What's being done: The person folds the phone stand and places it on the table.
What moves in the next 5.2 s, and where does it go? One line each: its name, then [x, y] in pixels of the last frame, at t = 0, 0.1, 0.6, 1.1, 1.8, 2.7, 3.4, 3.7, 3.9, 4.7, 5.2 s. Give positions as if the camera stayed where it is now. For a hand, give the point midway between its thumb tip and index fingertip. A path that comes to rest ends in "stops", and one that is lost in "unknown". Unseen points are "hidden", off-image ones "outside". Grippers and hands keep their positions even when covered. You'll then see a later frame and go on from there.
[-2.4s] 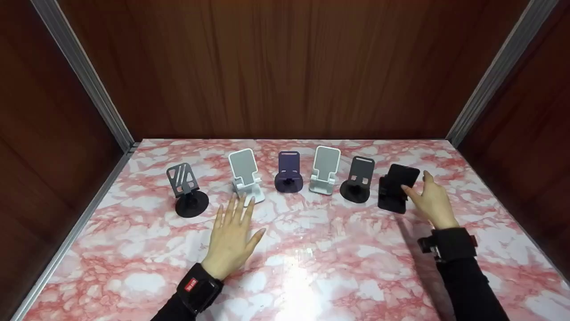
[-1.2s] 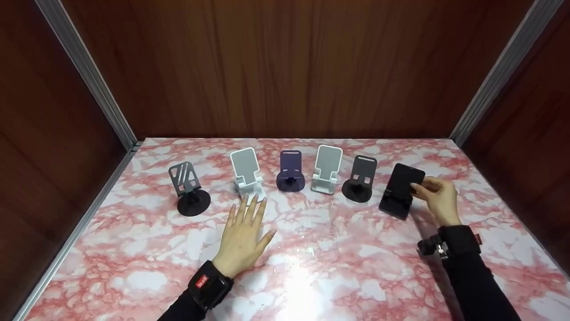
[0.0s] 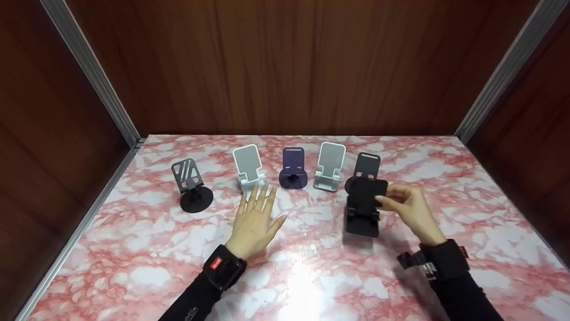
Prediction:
black folding phone stand with rectangular base: [365, 206] [360, 206] [333, 202] [321, 199] [317, 201] [317, 196] [315, 196] [315, 197] stops
left hand: [283, 199] [286, 198] [299, 199] [308, 205] [311, 210] [309, 206] [308, 206] [307, 206] [308, 206] [307, 204] [305, 201]
right hand: [382, 194] [376, 194] [350, 191] [337, 188] [333, 188] [324, 180] [323, 180] [324, 178] [322, 177] [322, 176] [320, 184]

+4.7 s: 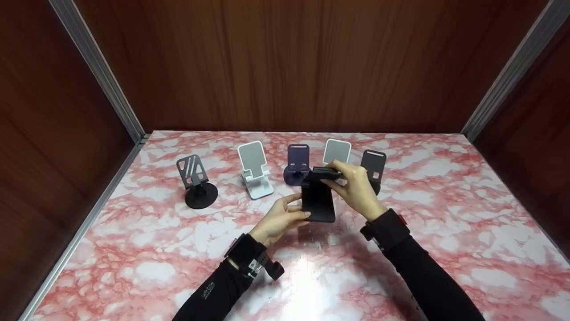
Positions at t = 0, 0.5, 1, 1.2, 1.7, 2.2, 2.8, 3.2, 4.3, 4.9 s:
left hand: [311, 201] [310, 198] [311, 193] [312, 194] [306, 190] [306, 189] [311, 193] stops
right hand: [328, 173] [326, 181] [326, 188] [323, 189] [334, 177] [334, 189] [334, 192] [335, 194] [335, 197] [340, 196]

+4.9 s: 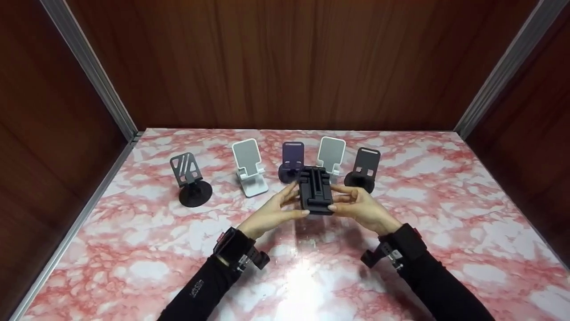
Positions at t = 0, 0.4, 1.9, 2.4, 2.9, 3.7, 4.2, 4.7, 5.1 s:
black folding phone stand with rectangular base: [315, 190] [322, 190] [377, 199] [392, 191] [401, 186] [399, 188] [399, 189] stops
left hand: [305, 191] [296, 185] [269, 198] stops
right hand: [334, 193] [339, 194] [401, 208] unknown

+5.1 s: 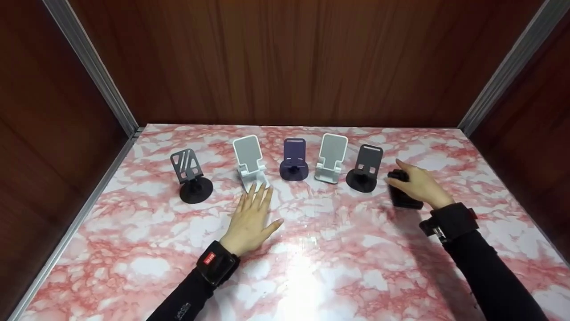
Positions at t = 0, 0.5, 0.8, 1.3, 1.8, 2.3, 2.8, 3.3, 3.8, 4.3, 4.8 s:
dark gray phone stand with round base: [364, 169] [364, 169] [364, 169] [364, 170] [362, 175] [348, 185] [334, 191] [324, 194] [317, 196] stops
left hand: [281, 200] [292, 202] [296, 203] [298, 205] unknown
right hand: [394, 165] [384, 161] [381, 162] [376, 166] [375, 170] [363, 181] [350, 186] [342, 190] [336, 192] stops

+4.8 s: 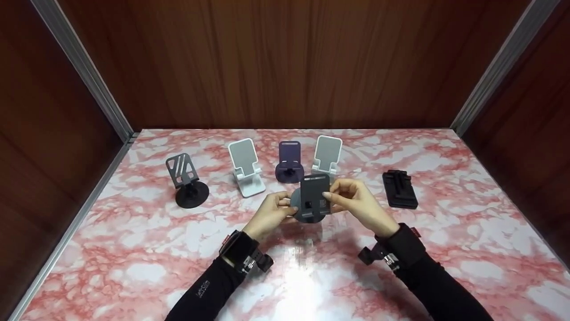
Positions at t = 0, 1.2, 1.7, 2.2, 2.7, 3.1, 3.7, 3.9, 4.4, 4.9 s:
left hand: [303, 203] [301, 192] [302, 186] [302, 188] [304, 187] [304, 184] [305, 187] [306, 184] [312, 189] [314, 191]
right hand: [332, 196] [337, 194] [337, 199] [335, 202] [335, 200] [335, 189] [329, 180] [329, 182] [326, 189] [326, 194]

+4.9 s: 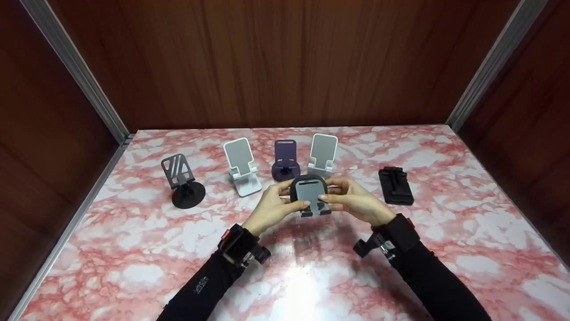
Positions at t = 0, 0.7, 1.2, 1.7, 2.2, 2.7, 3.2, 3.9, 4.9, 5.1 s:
dark gray phone stand with round base: [309, 195] [309, 198] [309, 199] [308, 200] [308, 200] [308, 201] [309, 200] [316, 197] [329, 195] [334, 194]
left hand: [310, 189] [308, 194] [308, 194] [308, 194] [308, 194] [309, 195] [308, 195] [305, 186] [286, 188] [280, 192]
right hand: [322, 192] [320, 195] [320, 197] [320, 198] [319, 198] [319, 199] [319, 197] [325, 193] [339, 190] [344, 189]

